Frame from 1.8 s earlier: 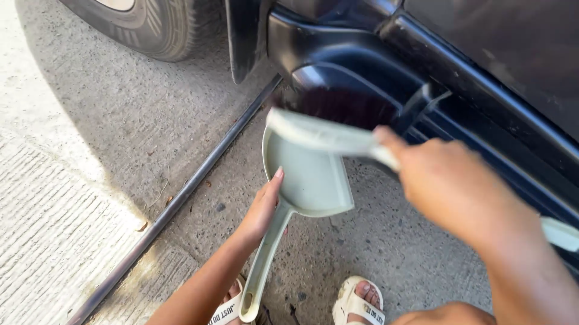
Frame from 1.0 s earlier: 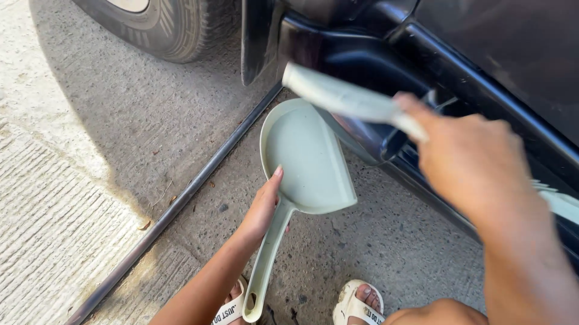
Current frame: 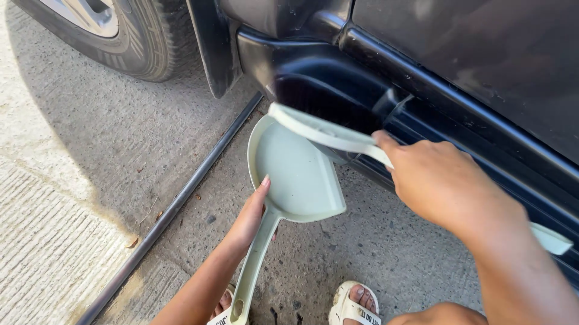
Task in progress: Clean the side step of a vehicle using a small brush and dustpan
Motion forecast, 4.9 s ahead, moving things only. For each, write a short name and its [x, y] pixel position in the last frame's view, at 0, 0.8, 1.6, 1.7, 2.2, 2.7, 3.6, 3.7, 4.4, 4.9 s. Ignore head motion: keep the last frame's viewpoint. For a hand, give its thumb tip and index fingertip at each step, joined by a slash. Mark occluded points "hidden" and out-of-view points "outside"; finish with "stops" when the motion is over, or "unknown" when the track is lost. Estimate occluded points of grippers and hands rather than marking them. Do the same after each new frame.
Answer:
pale green dustpan: [289, 185] [290, 183] [287, 172] [286, 171] [280, 171] [281, 172] [296, 176] [297, 175] [299, 180] [301, 179]
pale green hand brush with dark bristles: [330, 129] [363, 79] [372, 109] [347, 117] [338, 116] [329, 120] [267, 165] [266, 160] [257, 173] [260, 168]
left hand: [270, 178]/[288, 189] [271, 176]/[285, 192] [266, 166]/[284, 195] [267, 164]/[284, 200] [260, 167]/[277, 207] [262, 175]/[280, 214] [254, 179]/[290, 204] [254, 182]/[293, 204] [297, 190]/[298, 194] [296, 192]/[295, 205]
right hand: [420, 169]/[379, 135] [352, 146]/[354, 148] [360, 174]/[331, 172] [344, 181]/[316, 190] [336, 174]/[319, 195] [327, 180]/[313, 201] [293, 207]/[292, 207] [295, 203]/[299, 209] [304, 195]/[303, 207] [328, 84]/[346, 35]

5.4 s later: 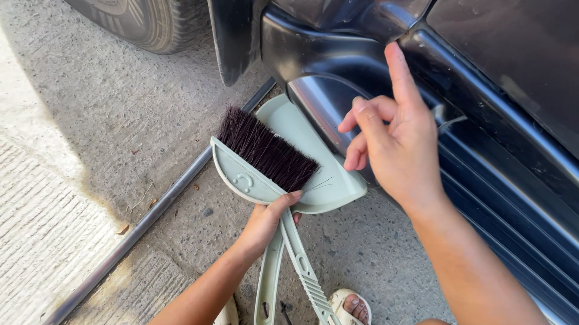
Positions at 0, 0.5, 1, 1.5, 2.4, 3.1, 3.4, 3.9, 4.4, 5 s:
pale green hand brush with dark bristles: [259, 168] [260, 166] [260, 168] [256, 167] [284, 172] [462, 131] [444, 141] [441, 147] [384, 136] [431, 133]
left hand: [298, 194]/[292, 209] [298, 193]/[294, 210] [302, 194]/[299, 197] [302, 190]/[295, 192] [323, 220]/[295, 195] [318, 204]/[301, 192] [317, 201]/[303, 191] [311, 198]/[302, 191] stops
right hand: [360, 102]/[392, 46] [342, 141]/[382, 76] [319, 206]/[303, 192] [309, 230]/[299, 194] [283, 217]/[299, 182] [468, 174]/outside [452, 172]/[540, 74] [447, 182]/[522, 70] [383, 157]/[402, 72] [442, 159]/[492, 54]

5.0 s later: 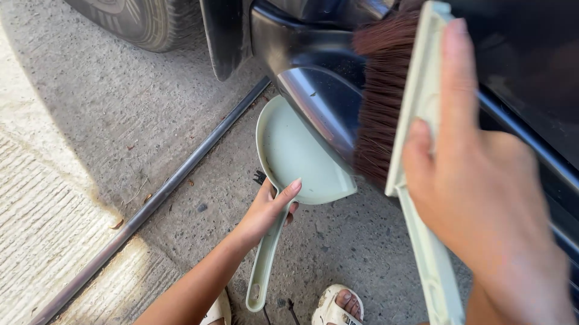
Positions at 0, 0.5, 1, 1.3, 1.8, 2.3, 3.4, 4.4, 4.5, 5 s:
pale green hand brush with dark bristles: [409, 108] [370, 131] [411, 121] [368, 139] [374, 139] [395, 122] [352, 131] [356, 119] [357, 137] [422, 90]
left hand: [301, 183]/[296, 181] [300, 183]/[298, 183] [300, 186]/[297, 185] [300, 188]/[301, 186] [300, 187]/[300, 189] [296, 188]/[299, 185] [294, 184]/[297, 189] [294, 180]/[298, 184] [289, 179]/[294, 183] [285, 173]/[290, 179]
right hand: [421, 133]/[461, 29] [374, 145]/[386, 56] [428, 149]/[460, 38] [383, 145]/[380, 58] [385, 147]/[382, 59] [409, 147]/[440, 35] [350, 146]/[359, 63] [361, 133]/[393, 56] [369, 152]/[389, 67] [433, 127]/[505, 51]

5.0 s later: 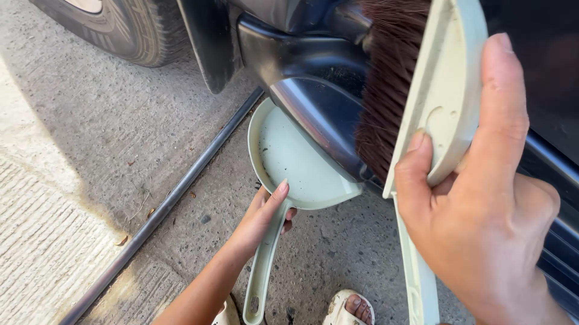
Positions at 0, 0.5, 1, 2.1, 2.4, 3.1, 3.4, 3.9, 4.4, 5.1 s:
pale green dustpan: [291, 172] [296, 176] [298, 179] [293, 175] [296, 176] [295, 175] [294, 174] [297, 174] [299, 178] [300, 180]
pale green hand brush with dark bristles: [421, 104] [375, 149] [380, 126] [372, 133] [368, 127] [368, 143] [426, 136] [422, 137] [401, 122] [392, 126]
left hand: [287, 185]/[294, 189] [292, 188]/[297, 193] [293, 191]/[299, 197] [287, 187]/[293, 199] [291, 187]/[298, 196] [290, 186]/[301, 199] [288, 184]/[297, 201] [290, 184]/[299, 200] [293, 187]/[302, 200] [291, 189]/[297, 206]
right hand: [434, 139]/[503, 64] [385, 182]/[389, 105] [388, 164]/[395, 84] [380, 148]/[390, 65] [376, 134]/[395, 51] [374, 151]/[381, 72] [459, 140]/[501, 34] [453, 144]/[500, 45] [421, 122]/[463, 24] [412, 129]/[446, 34]

